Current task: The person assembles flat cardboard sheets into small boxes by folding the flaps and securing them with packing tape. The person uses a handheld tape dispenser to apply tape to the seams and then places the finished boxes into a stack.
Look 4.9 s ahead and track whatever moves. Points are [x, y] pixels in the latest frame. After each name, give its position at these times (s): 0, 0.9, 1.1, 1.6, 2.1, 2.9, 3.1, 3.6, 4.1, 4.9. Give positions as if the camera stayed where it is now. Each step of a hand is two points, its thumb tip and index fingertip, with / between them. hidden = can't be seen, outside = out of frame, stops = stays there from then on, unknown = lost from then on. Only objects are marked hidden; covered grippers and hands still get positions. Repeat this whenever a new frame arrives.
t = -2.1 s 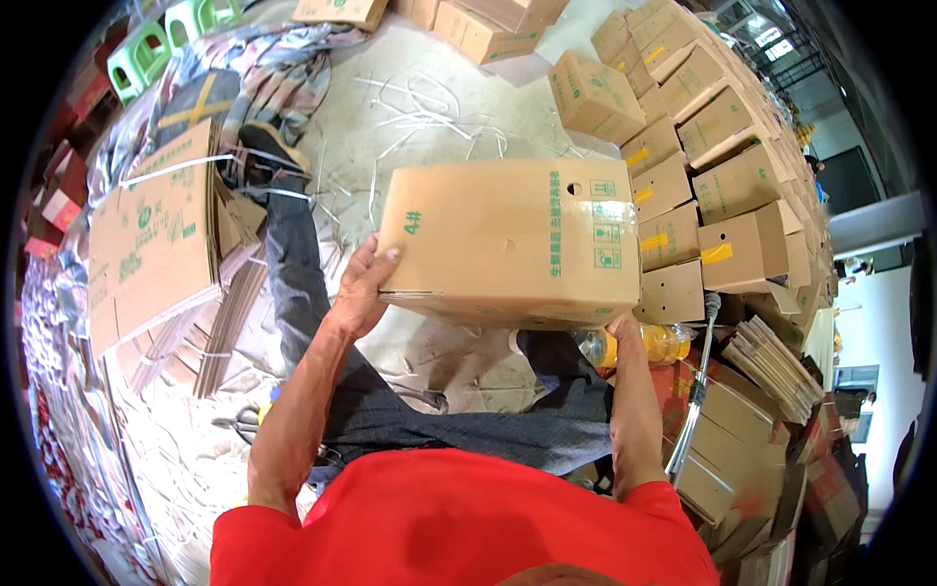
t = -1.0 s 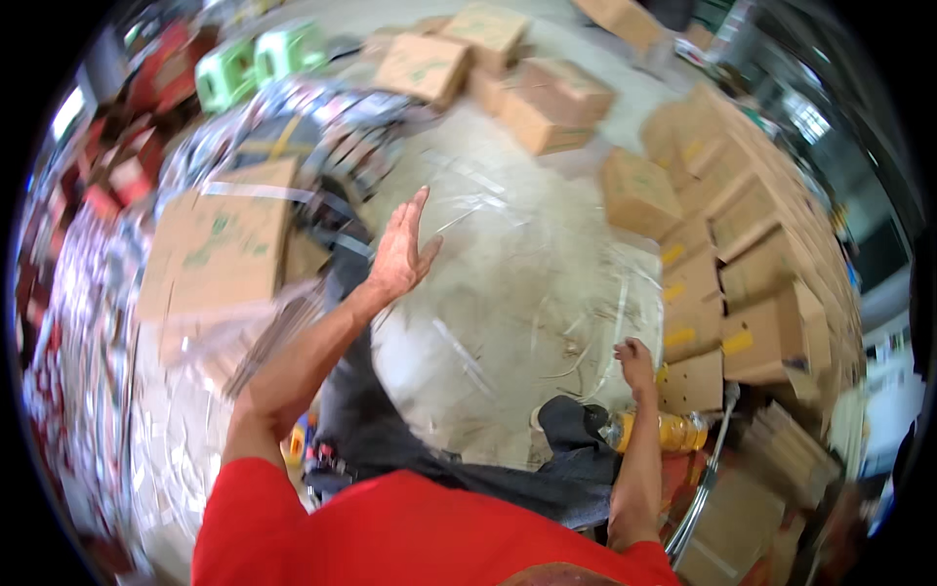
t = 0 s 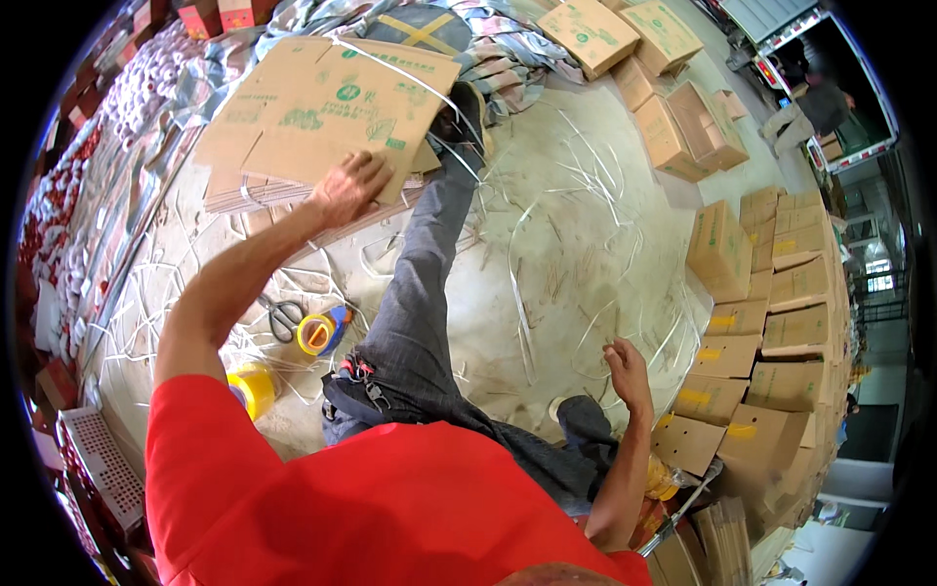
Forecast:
brown cardboard box with green print: [329, 117] [609, 344] [600, 343] [617, 360] [608, 365] [600, 308] [591, 301] [598, 302] [592, 300] [584, 302]
left hand: [380, 208]/[394, 168] [576, 296]/[590, 278] [518, 283]/[528, 272] [537, 356]/[541, 343] [515, 362]/[505, 347] [550, 248]/[548, 236] [558, 262]/[558, 243] [560, 333]/[546, 302] [573, 303]/[572, 276] [530, 287]/[521, 229]
right hand: [609, 354]/[613, 342] [685, 378]/[678, 371] [677, 375]/[672, 368] [674, 375]/[674, 373] [658, 378]/[656, 371] [615, 351]/[631, 348] [587, 336]/[607, 332] [613, 337]/[609, 327] [607, 357]/[623, 350] [606, 365]/[608, 355]

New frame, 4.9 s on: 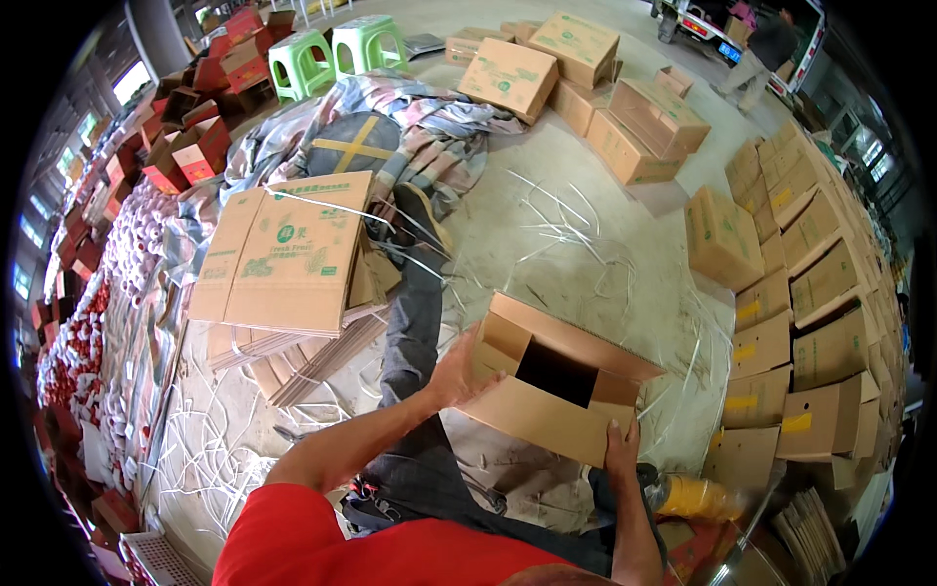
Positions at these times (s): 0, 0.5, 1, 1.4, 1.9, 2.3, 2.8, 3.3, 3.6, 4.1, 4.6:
brown cardboard box with green print: [556, 378] [559, 376] [545, 393] [542, 390] [545, 389] [548, 389] [552, 383] [523, 372] [523, 390] [524, 391] [539, 397]
blue and orange tape dispenser: [339, 453] [339, 453] [339, 453] [339, 453] [339, 453] [336, 455] [351, 448] [395, 370] [569, 384] [571, 403] [575, 404]
left hand: [502, 377]/[480, 321] [575, 329]/[583, 311] [584, 403]/[612, 386] [582, 397]/[606, 381] [587, 402]/[607, 373] [367, 432]/[357, 422] [360, 454]/[344, 444] [412, 401]/[379, 369] [559, 411]/[562, 364] [553, 423]/[568, 381] [559, 424]/[574, 385]
right hand: [614, 422]/[618, 408] [593, 393]/[606, 383] [607, 423]/[618, 418] [606, 421]/[621, 416] [626, 408]/[616, 408] [636, 404]/[623, 404] [639, 402]/[626, 397] [607, 397]/[598, 392] [603, 404]/[596, 401] [600, 407]/[604, 405] [610, 407]/[574, 421]

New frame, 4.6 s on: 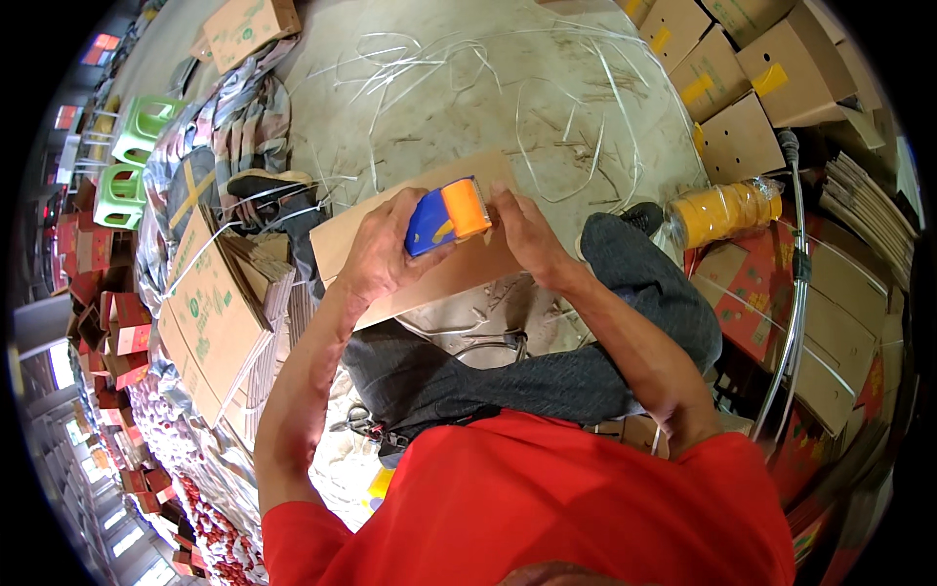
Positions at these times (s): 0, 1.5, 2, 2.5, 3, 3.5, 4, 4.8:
brown cardboard box with green print: [417, 237] [436, 237] [426, 250] [428, 247] [425, 252] [427, 243] [432, 236] [490, 197]
blue and orange tape dispenser: [447, 217] [478, 207] [501, 198] [492, 199] [474, 196] [467, 222] [317, 288] [293, 291]
left hand: [453, 248]/[431, 199] [451, 243]/[487, 190] [464, 234]/[491, 191] [458, 239]/[484, 198] [468, 224]/[478, 202] [481, 215]/[488, 202] [328, 284]/[345, 260] [367, 282]/[365, 229]
right hand: [496, 187]/[484, 227] [583, 181]/[585, 202] [526, 209]/[522, 223] [507, 157]/[495, 148] [515, 202]/[527, 193] [512, 181]/[514, 201] [518, 182]/[523, 207] [592, 145]/[584, 157]

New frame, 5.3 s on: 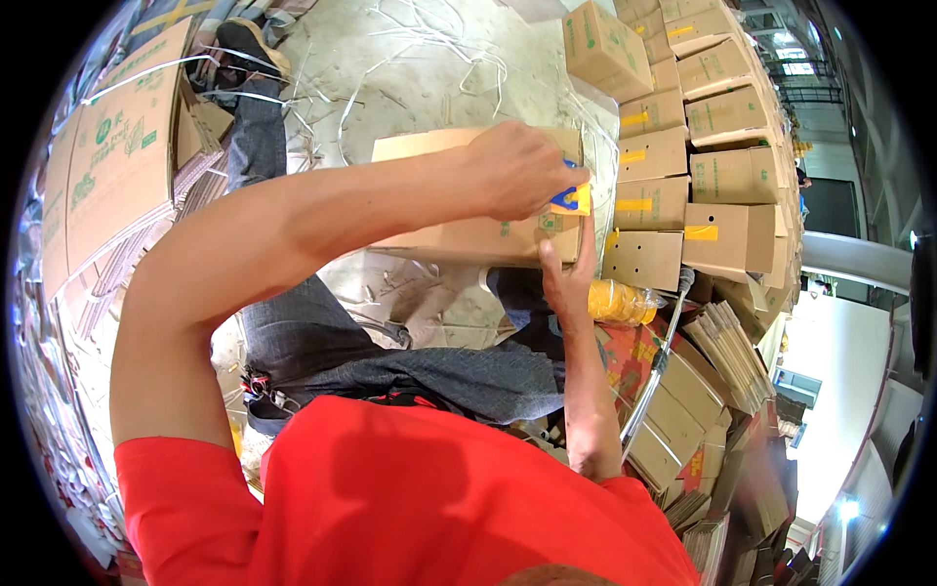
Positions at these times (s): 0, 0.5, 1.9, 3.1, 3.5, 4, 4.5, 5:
brown cardboard box with green print: [480, 198] [460, 190] [477, 211] [508, 205] [512, 199] [496, 203] [498, 204] [503, 213]
blue and orange tape dispenser: [568, 190] [405, 187] [350, 168] [400, 159] [393, 158] [328, 181] [233, 306] [230, 335]
left hand: [544, 188]/[571, 175] [383, 206]/[418, 173] [365, 184]/[345, 147] [412, 167]/[384, 133] [418, 169]/[381, 130] [348, 191]/[319, 157] [248, 317]/[218, 294] [300, 211]/[276, 181]
right hand: [554, 237]/[584, 196] [563, 222]/[578, 202] [590, 209]/[588, 212] [601, 215]/[587, 218] [600, 212]/[588, 215] [607, 218]/[595, 219] [607, 215]/[592, 215] [610, 236]/[599, 235]

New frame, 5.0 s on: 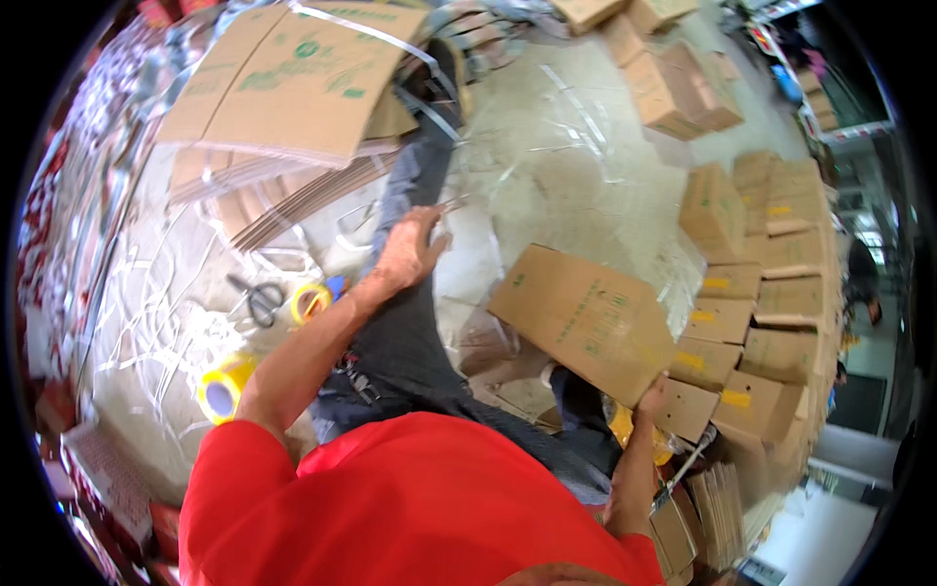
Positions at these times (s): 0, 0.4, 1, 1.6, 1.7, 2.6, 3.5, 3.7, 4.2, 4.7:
brown cardboard box with green print: [586, 322] [592, 322] [790, 161] hidden hidden hidden hidden hidden hidden hidden
brown cardboard box with green print: [293, 81] [293, 81] [293, 81] [293, 81] [293, 81] [293, 81] [298, 98] [305, 88] [355, 64] [589, 158]
left hand: [448, 240]/[439, 204] [523, 289]/[523, 280] [778, 51]/[765, 45] [727, 555]/[752, 529] [722, 568]/[759, 531] [372, 169]/[342, 108] [341, 200]/[340, 165] [347, 188]/[348, 161] [391, 133]/[404, 118] [692, 357]/[720, 350]
right hand: [665, 374]/[655, 371] [658, 378]/[644, 373] [656, 346]/[660, 346] [627, 345]/[631, 337] [619, 336]/[623, 328] [594, 299]/[598, 282] [578, 311]/[582, 295] [578, 306]/[583, 290] [578, 297]/[596, 273] [655, 321]/[672, 300]

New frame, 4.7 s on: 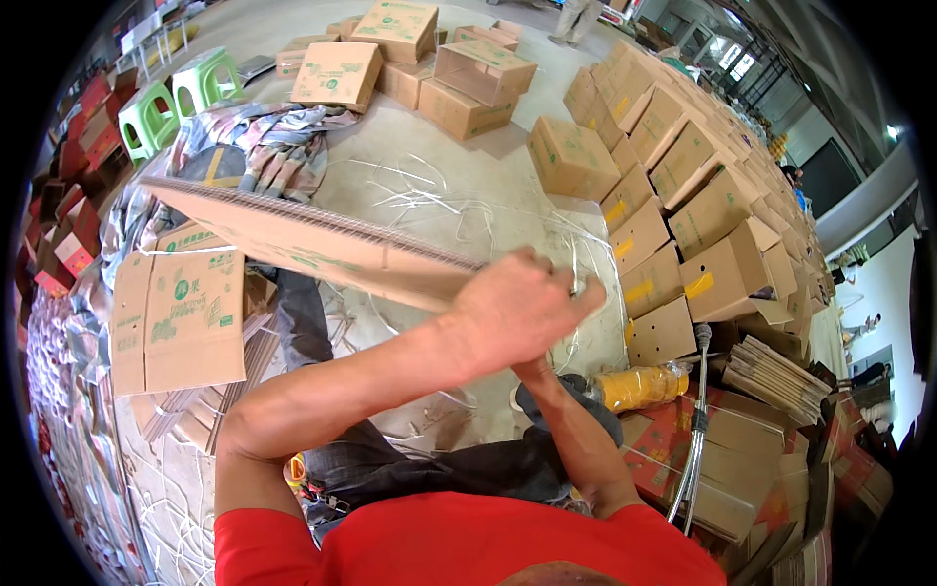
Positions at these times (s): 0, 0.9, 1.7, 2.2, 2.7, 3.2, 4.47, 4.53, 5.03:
brown cardboard box with green print: [329, 246] [492, 340] [488, 356] [486, 343] [471, 333] [469, 319] [451, 355] [464, 327] [462, 316]
left hand: [539, 316]/[563, 287] [388, 382]/[384, 367] [377, 384]/[376, 383] [365, 358]/[356, 354] [357, 308]/[352, 299] [365, 310]/[358, 302] [375, 329]/[366, 315] [373, 325]/[363, 309] [373, 314]/[365, 284]
right hand: [511, 307]/[521, 275] [587, 301]/[586, 297] [577, 315]/[575, 311] [555, 315]/[564, 318] [538, 329]/[548, 320] [521, 324]/[541, 307] [528, 360]/[531, 332] [531, 359]/[531, 334] [521, 352]/[522, 300]

